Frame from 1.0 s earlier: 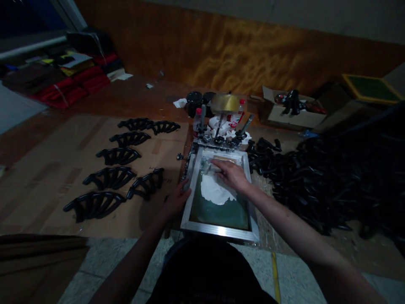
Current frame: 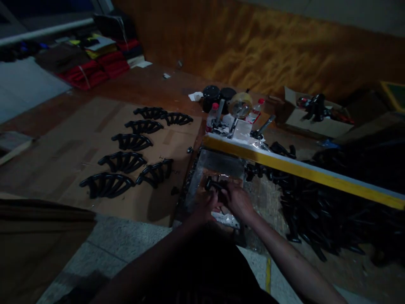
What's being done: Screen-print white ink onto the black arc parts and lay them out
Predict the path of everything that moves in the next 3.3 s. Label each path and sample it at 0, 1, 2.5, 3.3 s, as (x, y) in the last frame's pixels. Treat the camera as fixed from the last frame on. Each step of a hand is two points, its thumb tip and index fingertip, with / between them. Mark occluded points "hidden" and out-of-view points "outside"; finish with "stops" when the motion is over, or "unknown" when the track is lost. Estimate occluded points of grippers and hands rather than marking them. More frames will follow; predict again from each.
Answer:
black arc part: (197, 190) (149, 198) hidden hidden
black arc part: (223, 191) (175, 191) (168, 171) (179, 164)
right hand: (224, 191)/(224, 190) (177, 184)/(175, 185) (168, 173)/(167, 171) (178, 170)/(178, 165)

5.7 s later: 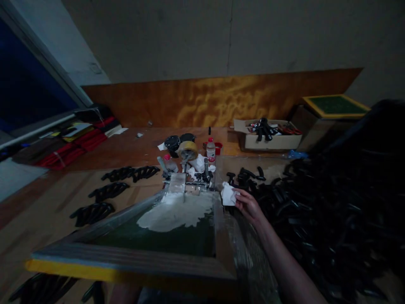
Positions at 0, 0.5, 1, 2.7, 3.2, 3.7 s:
clear bottle with red cap: (170, 164) (170, 164) (170, 164) (173, 164) (125, 193) (160, 259)
white wiping tissue: (228, 194) (199, 218) (164, 247) hidden hidden (189, 258)

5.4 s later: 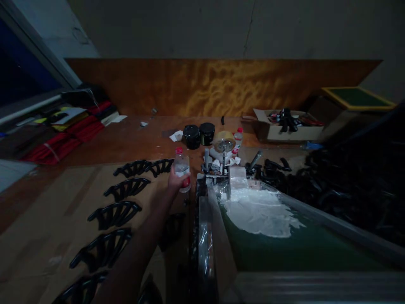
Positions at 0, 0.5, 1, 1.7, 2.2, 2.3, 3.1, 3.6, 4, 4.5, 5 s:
clear bottle with red cap: (182, 170) (188, 165) (194, 160) stops
white wiping tissue: hidden hidden hidden (219, 264) (216, 270) (217, 273) (268, 301) (234, 267) (225, 262) (215, 256) (218, 258)
black arc part: (149, 290) (146, 297) outside (213, 273) (214, 283) (215, 284) (271, 245) hidden hidden hidden hidden
black arc part: hidden hidden (151, 239) (151, 239) (151, 239) (151, 239) (151, 239) (151, 238) (159, 247) (211, 274) (213, 273)

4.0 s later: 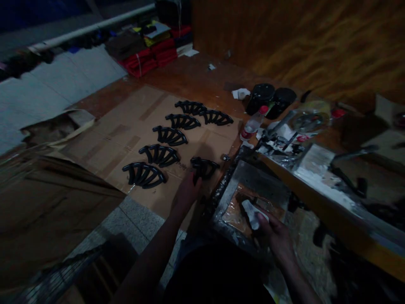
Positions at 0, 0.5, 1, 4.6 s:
aluminium screen frame with yellow edge: (329, 198) (329, 198) (329, 198) (287, 244)
white wiping tissue: (246, 218) (235, 209) (238, 213) hidden
black arc part: (196, 175) (226, 217) (229, 218) hidden
left hand: (200, 179)/(198, 174) (223, 221)/(227, 217) (224, 221)/(228, 217) (243, 214)/(239, 198)

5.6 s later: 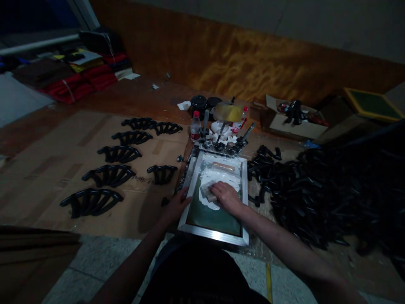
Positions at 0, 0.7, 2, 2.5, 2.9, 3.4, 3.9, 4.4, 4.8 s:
aluminium screen frame with yellow edge: (216, 196) (241, 179) hidden (255, 154) (251, 153) (243, 152) (239, 152) (231, 147) (225, 146)
small ink squeegee: (209, 192) (226, 137) stops
black arc part: hidden (214, 195) (209, 196) (210, 196) (214, 197) (220, 199) (224, 201) (229, 204) (233, 205)
left hand: (191, 197)/(190, 187) (185, 158)/(196, 159) unknown
right hand: (216, 197)/(212, 195) (261, 160)/(258, 159) (222, 192)/(222, 193) (223, 190)/(222, 193) stops

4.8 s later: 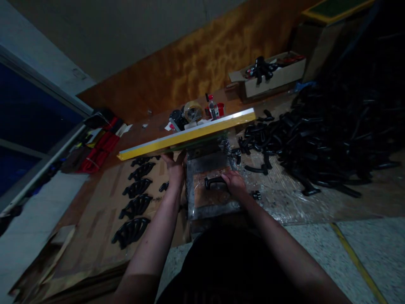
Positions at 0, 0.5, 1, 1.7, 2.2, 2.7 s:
aluminium screen frame with yellow edge: (193, 137) (190, 140) (189, 141) (186, 139) (186, 139) (186, 142)
left hand: (183, 151)/(172, 148) (184, 151)/(171, 144) (184, 150)/(168, 143) (184, 151)/(168, 142) (184, 151)/(167, 141) (181, 162)/(166, 155)

